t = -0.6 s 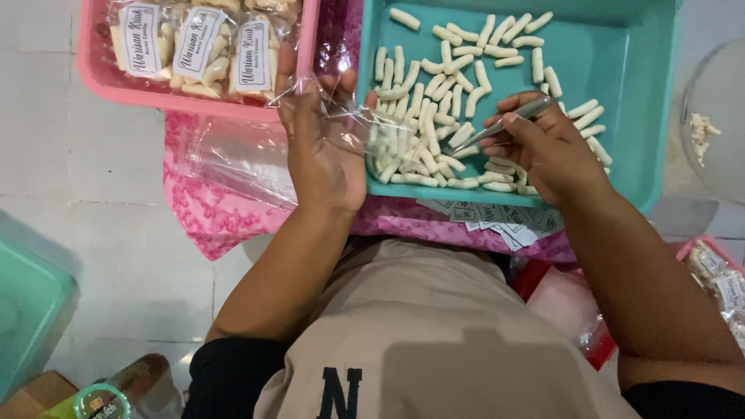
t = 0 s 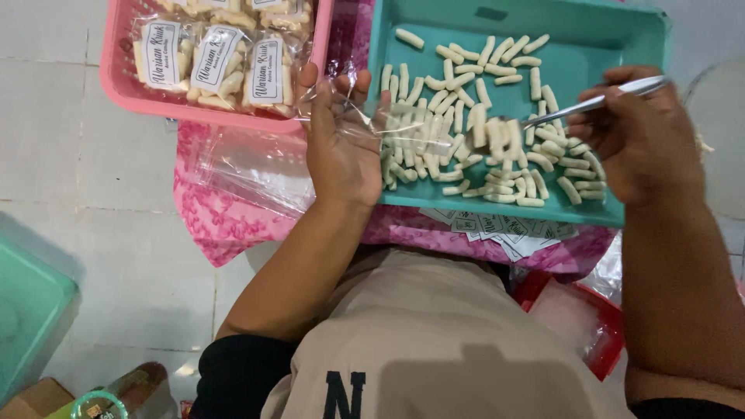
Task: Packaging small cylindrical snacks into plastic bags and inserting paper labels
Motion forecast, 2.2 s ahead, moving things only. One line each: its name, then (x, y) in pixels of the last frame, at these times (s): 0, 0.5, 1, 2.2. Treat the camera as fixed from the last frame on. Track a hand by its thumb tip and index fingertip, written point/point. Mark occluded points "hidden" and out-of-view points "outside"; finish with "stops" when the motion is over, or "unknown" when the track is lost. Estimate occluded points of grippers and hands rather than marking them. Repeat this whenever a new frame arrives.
metal spoon: (565, 112) (600, 65) (637, 60) (572, 95)
small clear plastic bag: (378, 122) (412, 101) (436, 87) (431, 83)
spoonful of white snack sticks: (498, 136) (492, 90) (408, 94) (403, 85)
left hand: (320, 87)/(322, 71) (373, 81)/(373, 66) (365, 81)/(385, 72) (361, 68)/(371, 58)
right hand: (614, 93)/(618, 76) (652, 41)/(683, 9) outside/(726, 51) (616, 67)/(621, 61)

